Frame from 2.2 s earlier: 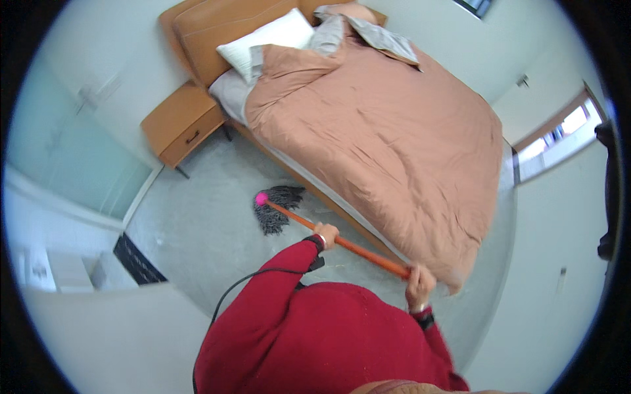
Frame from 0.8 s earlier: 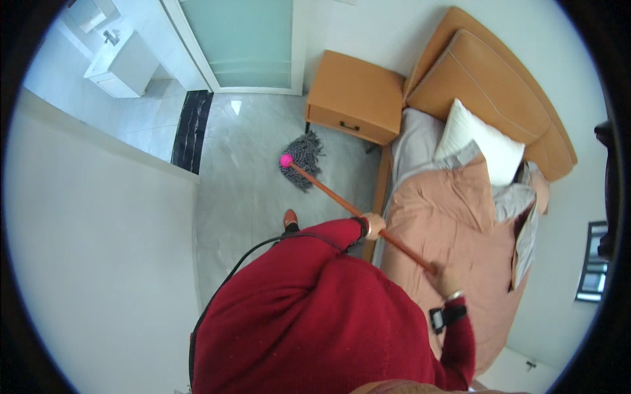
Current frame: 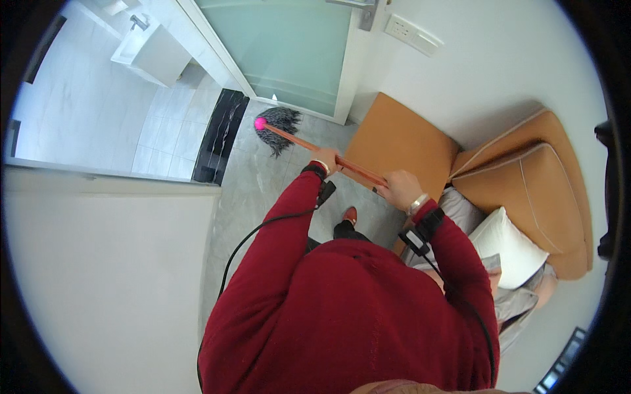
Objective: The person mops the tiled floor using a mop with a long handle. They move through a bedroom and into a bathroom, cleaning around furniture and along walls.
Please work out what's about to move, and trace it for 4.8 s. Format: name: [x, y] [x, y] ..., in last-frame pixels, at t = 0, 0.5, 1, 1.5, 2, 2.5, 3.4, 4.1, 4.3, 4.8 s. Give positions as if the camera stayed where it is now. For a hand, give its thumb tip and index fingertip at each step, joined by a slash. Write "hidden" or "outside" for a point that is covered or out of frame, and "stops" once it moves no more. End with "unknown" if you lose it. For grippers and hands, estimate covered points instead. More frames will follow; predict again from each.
string mop with orange handle: [301, 143] [255, 134] [259, 95] [256, 137] [251, 197] [228, 165] [168, 107] [157, 111] [179, 98] [214, 82]
left hand: [336, 164]/[334, 159] [296, 146]/[295, 141] [305, 97]/[304, 95] [298, 117]/[297, 119] [282, 176]/[278, 178] [269, 147]/[269, 143] [207, 98]/[207, 97] [187, 110]/[183, 105] [215, 102]/[216, 102] [263, 86]/[259, 87]
right hand: [379, 188]/[386, 186] [341, 146]/[347, 143] [331, 76]/[332, 65] [325, 61]/[327, 56] [307, 127]/[308, 119] [275, 60]/[274, 50] [263, 37]/[267, 32] [181, 64]/[188, 61] [200, 41]/[209, 37] outside

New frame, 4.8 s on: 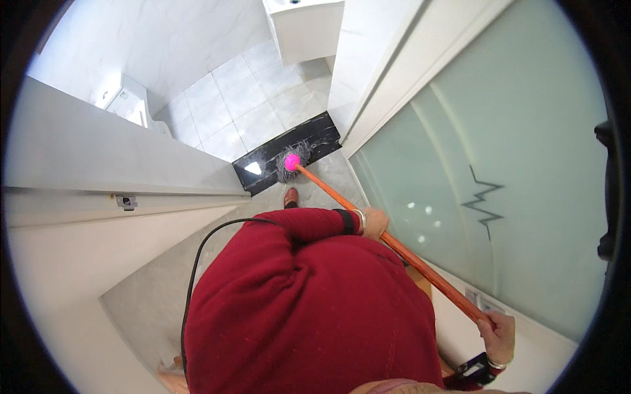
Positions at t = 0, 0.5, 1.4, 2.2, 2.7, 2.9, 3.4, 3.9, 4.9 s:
string mop with orange handle: [350, 207] [344, 185] [344, 192] [337, 262] [333, 239] [323, 230] [333, 265] [377, 275] [358, 281]
left hand: [377, 241]/[373, 231] [368, 228]/[367, 222] [361, 218]/[366, 214] [374, 279]/[372, 272] [380, 275]/[378, 270] [359, 261]/[359, 256] [356, 280]/[355, 277] [381, 290]/[379, 286] [379, 291]/[379, 287]
right hand: [481, 322]/[481, 323] [450, 333]/[448, 329] [412, 312]/[420, 310] [462, 321]/[462, 326] [470, 345]/[465, 342] [443, 336]/[440, 336] [429, 349]/[431, 343] [448, 367]/[450, 364] [447, 356]/[446, 352]

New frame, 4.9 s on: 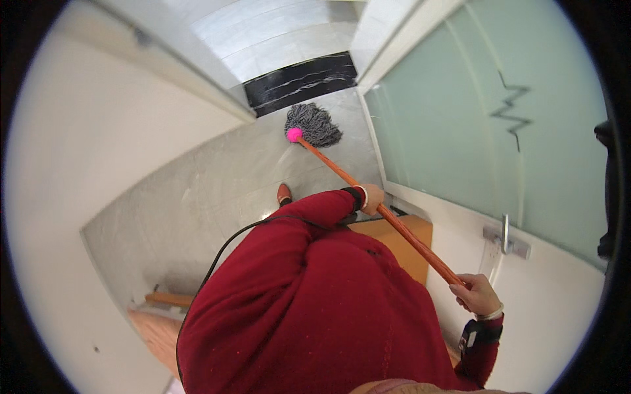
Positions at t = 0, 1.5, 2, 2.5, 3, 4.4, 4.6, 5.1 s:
string mop with orange handle: [350, 180] [189, 166] [154, 185] [129, 204] [97, 216] [77, 242] [76, 242] [82, 237]
left hand: [371, 210]/[371, 207] [239, 154]/[237, 149] [199, 161]/[198, 158] [161, 184]/[161, 182] [114, 196]/[115, 194] [86, 234]/[86, 232] [83, 233]/[83, 231] [89, 232]/[89, 230]
right hand: [453, 288]/[450, 286] [261, 144]/[274, 133] [193, 162]/[204, 151] [158, 186]/[169, 175] [110, 198]/[115, 189] [79, 240]/[80, 240] [78, 239]/[78, 238] [84, 236]/[85, 233]

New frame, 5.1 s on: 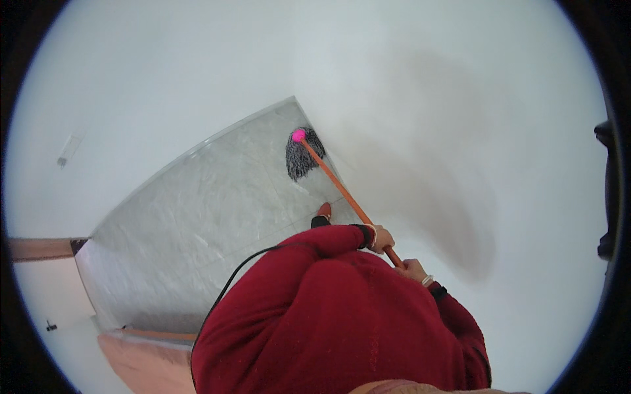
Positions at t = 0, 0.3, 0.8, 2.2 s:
string mop with orange handle: [338, 184] [338, 189] [339, 203] [304, 281]
left hand: [383, 253]/[385, 248] [373, 243]/[374, 239] [359, 241]/[361, 235] [334, 287]/[329, 280]
right hand: [393, 268]/[401, 273] [391, 266]/[399, 266] [395, 282]/[402, 282] [404, 314]/[411, 309]

